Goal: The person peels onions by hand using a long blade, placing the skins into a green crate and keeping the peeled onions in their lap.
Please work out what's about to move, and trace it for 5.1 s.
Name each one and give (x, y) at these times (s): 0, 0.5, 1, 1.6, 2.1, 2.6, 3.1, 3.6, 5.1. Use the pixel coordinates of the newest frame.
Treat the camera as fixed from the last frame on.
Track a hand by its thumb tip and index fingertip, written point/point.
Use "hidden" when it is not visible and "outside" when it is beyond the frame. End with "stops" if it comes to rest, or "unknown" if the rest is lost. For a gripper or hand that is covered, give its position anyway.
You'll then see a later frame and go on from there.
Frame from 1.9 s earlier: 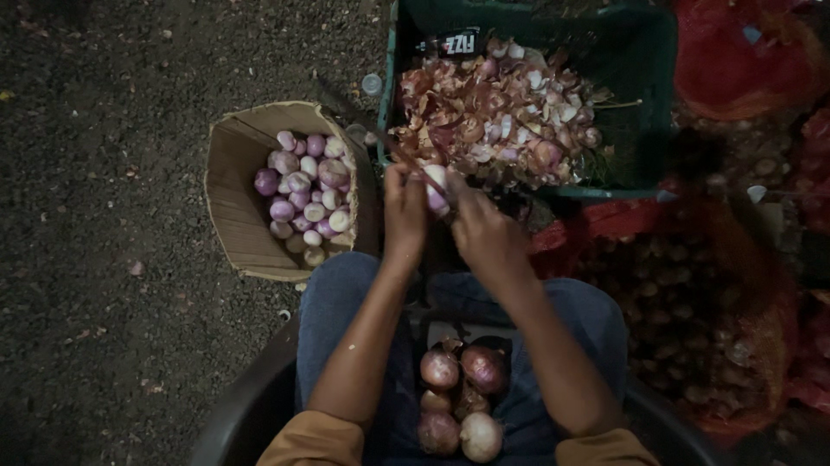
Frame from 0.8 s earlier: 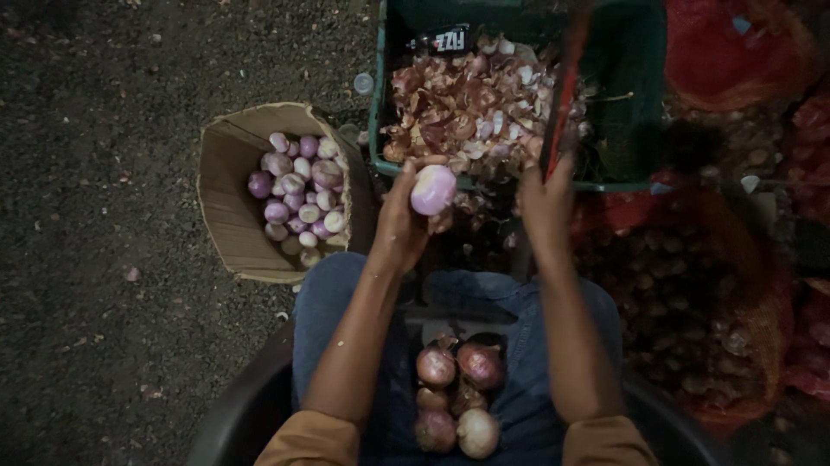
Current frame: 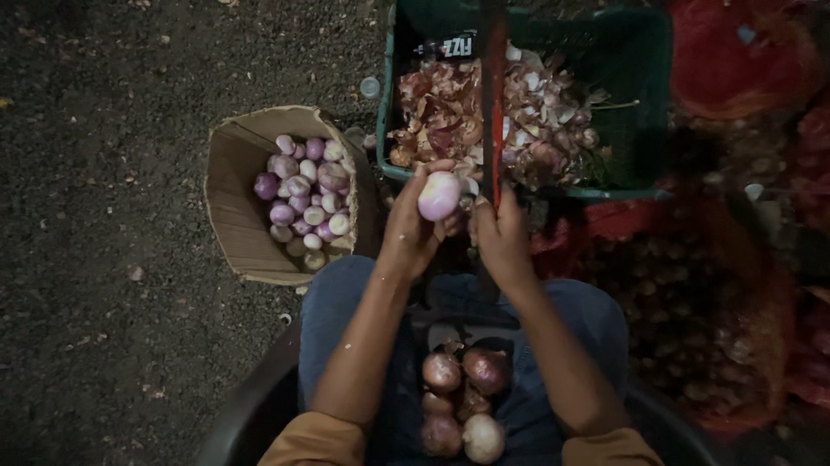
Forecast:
long blade with red edge: (493, 136) (507, 141) (572, 144) (419, 177) (498, 136) (401, 182) (579, 144) (425, 182) (415, 188)
peeled purple onion: (440, 195) (428, 212) (429, 209) (433, 198) (432, 197) (439, 203) (438, 214) (435, 206) (435, 206)
left hand: (421, 169)/(450, 166) (408, 170)/(441, 186) (396, 167)/(450, 183) (400, 171)/(418, 176) (400, 171)/(420, 176) (417, 175)/(427, 182) (417, 172)/(444, 183) (406, 173)/(427, 173) (407, 180)/(423, 180)
right hand: (479, 200)/(476, 175) (473, 195)/(474, 190) (524, 169)/(536, 155) (454, 224)/(458, 186) (480, 199)/(488, 181) (458, 214)/(466, 198) (528, 166)/(535, 150) (459, 211)/(462, 188) (455, 217)/(460, 197)

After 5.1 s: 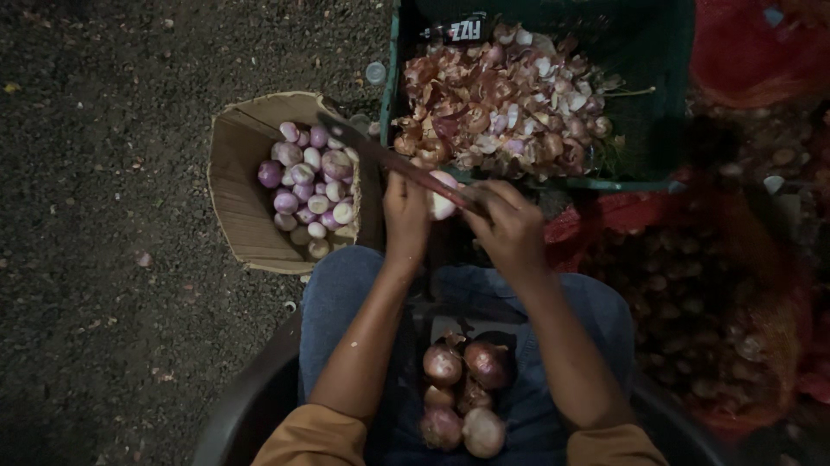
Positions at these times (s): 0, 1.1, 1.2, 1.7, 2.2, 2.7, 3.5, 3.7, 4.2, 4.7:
long blade with red edge: (421, 177) (604, 132) (596, 138) (567, 151) (540, 152) (542, 147) (515, 157) (503, 154) (493, 173) (493, 163)
peeled purple onion: (441, 195) (455, 214) (444, 212) (313, 186) (320, 230) stops
pale onion: (482, 431) (482, 431) (482, 431) (482, 431) (482, 431) (496, 414) (467, 168) (470, 171) (469, 177) (483, 178)
left hand: (414, 168)/(430, 168) (454, 185)/(458, 178) (431, 183)/(447, 182) (272, 220)/(296, 200) (492, 457)/(502, 398) (501, 438)/(497, 393) (440, 147)/(471, 149) (443, 143)/(476, 146) (446, 148)/(473, 150) (464, 149)/(481, 155)
right hand: (462, 208)/(468, 187) (560, 159)/(564, 146) (554, 162)/(557, 144) (533, 178)/(538, 176) (530, 157)/(534, 146) (531, 156)/(531, 141) (513, 178)/(507, 171) (498, 185)/(493, 182) (484, 194)/(474, 199) (486, 193)/(476, 197)

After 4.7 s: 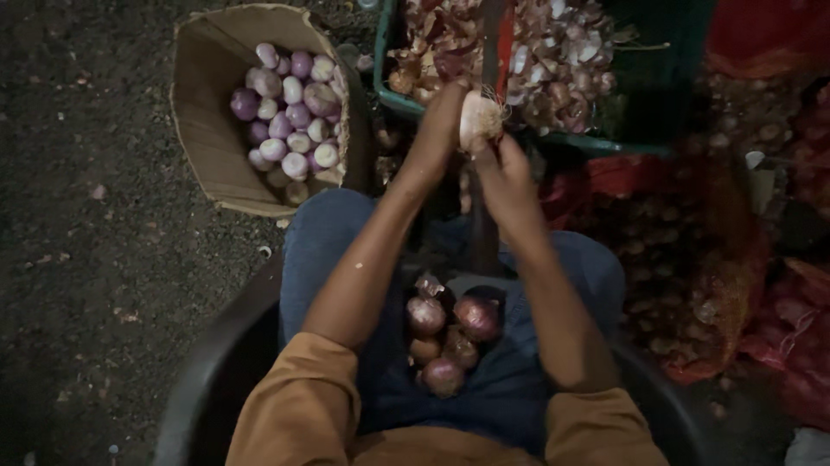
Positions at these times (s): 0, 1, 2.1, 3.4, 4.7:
long blade with red edge: (493, 104) (356, 228) (481, 96) (496, 90) (515, 82)
pale onion: (479, 122) (455, 91) (446, 134) (432, 104) (462, 123)
left hand: (462, 88)/(478, 98) (415, 67)/(455, 77) (424, 96)/(456, 107) (402, 71)/(432, 74) (463, 113)/(454, 102)
right hand: (482, 136)/(469, 141) (451, 217)/(454, 210) (464, 153)/(450, 156) (495, 131)/(480, 148) (485, 141)/(495, 123)

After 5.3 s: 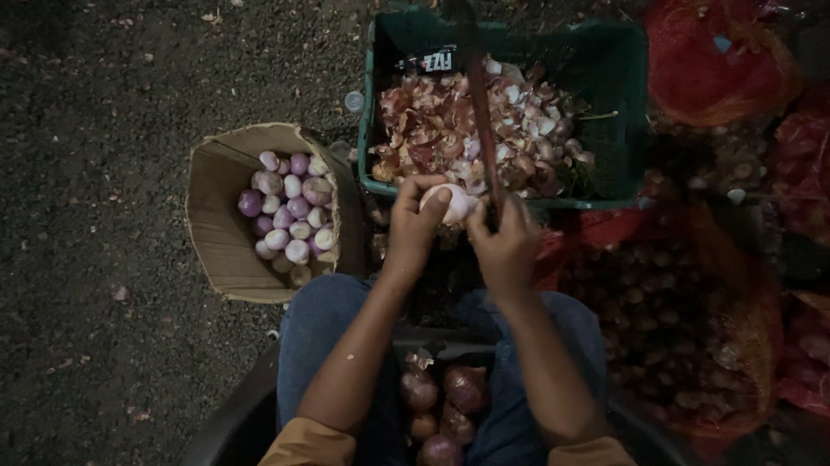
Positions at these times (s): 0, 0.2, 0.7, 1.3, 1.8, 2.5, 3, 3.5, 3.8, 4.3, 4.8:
long blade with red edge: (486, 149) (495, 143) (499, 163) (552, 164) (491, 169) (480, 148) (544, 156) (484, 151) (483, 146) (478, 147) (500, 161)
pale onion: (447, 203) (450, 208) (444, 200) (433, 195) (444, 196) (453, 200) (444, 203) (443, 199) (445, 200) (449, 199) (453, 209)
left hand: (444, 192)/(443, 182) (439, 189)/(451, 185) (442, 192)/(452, 171) (425, 188)/(440, 178) (452, 201)/(438, 182) (465, 211)/(445, 187) (444, 210)/(446, 180) (452, 205)/(445, 172) (455, 205)/(449, 176) (464, 211)/(449, 175) (474, 226)/(460, 181)
right hand: (479, 205)/(492, 207) (488, 198)/(499, 199) (483, 195)/(478, 197) (516, 185)/(516, 178) (467, 212)/(473, 199) (474, 210)/(485, 201) (506, 190)/(512, 185) (466, 212)/(473, 193) (472, 209)/(479, 192) (472, 214)/(482, 199) (496, 204)/(508, 201)

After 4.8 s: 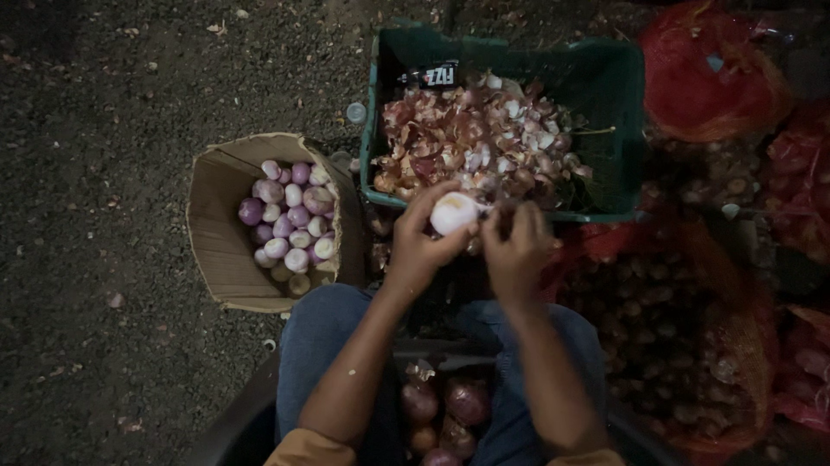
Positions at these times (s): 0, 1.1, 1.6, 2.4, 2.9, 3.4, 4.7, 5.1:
long blade with red edge: (499, 168) (474, 164) (505, 157) (457, 165) (524, 166) (465, 169) (441, 184) (454, 173)
pale onion: (454, 215) (439, 205) (451, 216) (442, 217) (440, 216) (443, 208) (422, 205) (418, 201)
left hand: (474, 232)/(460, 188) (452, 203)/(445, 187) (468, 216)/(456, 198) (457, 211)/(442, 197) (440, 207)/(436, 200) (416, 189)/(438, 195) (386, 174)/(433, 193) (388, 172)/(429, 190)
right hand: (496, 211)/(507, 208) (465, 223)/(474, 205) (483, 211)/(486, 200) (461, 227)/(470, 214) (495, 199)/(510, 197) (454, 227)/(461, 211) (459, 225)/(467, 221) (461, 223)/(469, 215)

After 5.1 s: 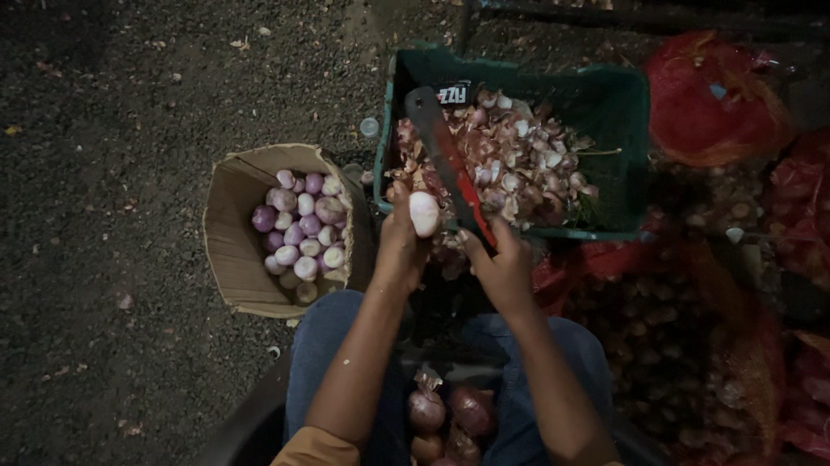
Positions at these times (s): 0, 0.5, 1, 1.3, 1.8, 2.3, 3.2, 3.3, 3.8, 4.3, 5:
long blade with red edge: (458, 188) (466, 187) (420, 222) (414, 209) (497, 179) (469, 196) (518, 184) (517, 185) (511, 196) (502, 202) (557, 219)
pale onion: (423, 214) (422, 213) (431, 217) (436, 219) (443, 231) (440, 227) (452, 233) (446, 230) (415, 219) (434, 227) (388, 211)
left hand: (395, 185)/(434, 204) (397, 189)/(427, 204) (407, 193)/(420, 198) (414, 196)/(425, 198) (426, 200)/(434, 213) (422, 202)/(435, 209) (447, 215)/(450, 208) (441, 220)/(433, 204) (392, 190)/(430, 197) (420, 196)/(455, 211) (381, 197)/(403, 187)
right hand: (464, 235)/(472, 228) (467, 236)/(472, 229) (450, 252)/(456, 228) (454, 251)/(453, 217) (491, 220)/(497, 198) (458, 239)/(470, 227) (497, 217)/(513, 197) (497, 217)/(517, 193) (483, 219)/(497, 224) (463, 239)/(468, 227) (538, 201)/(534, 195)

